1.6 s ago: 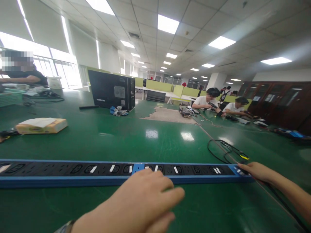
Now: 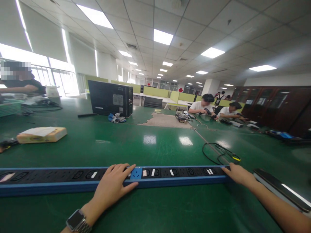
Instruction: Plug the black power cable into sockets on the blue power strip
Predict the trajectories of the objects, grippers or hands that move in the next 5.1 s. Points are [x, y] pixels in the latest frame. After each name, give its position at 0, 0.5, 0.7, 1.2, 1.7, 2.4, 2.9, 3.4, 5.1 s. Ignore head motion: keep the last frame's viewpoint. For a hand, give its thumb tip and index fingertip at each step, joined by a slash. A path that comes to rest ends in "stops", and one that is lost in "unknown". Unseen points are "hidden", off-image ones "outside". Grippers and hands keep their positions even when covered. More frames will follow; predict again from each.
black power cable: hidden [263, 203] [262, 203] [261, 204] [253, 202] [256, 201] [231, 202] [225, 204] hidden
right hand: [223, 167]/[229, 171] [220, 162]/[225, 167] [220, 164]/[225, 169] [218, 165]/[222, 168] [217, 167]/[220, 169] [217, 165]/[221, 169] [195, 165]/[202, 169] [195, 168]/[200, 169] unknown

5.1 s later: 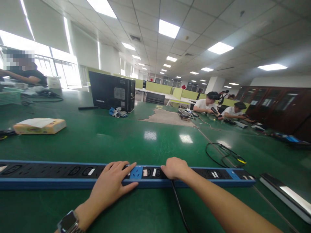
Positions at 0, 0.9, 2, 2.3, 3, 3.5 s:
black power cable: hidden [177, 200] [99, 198] outside [114, 229] [121, 217]
left hand: [136, 182]/[136, 164] [135, 182]/[136, 164] [72, 130]/[74, 141] [124, 168]/[115, 187] [134, 166]/[127, 173] [141, 168]/[139, 166]

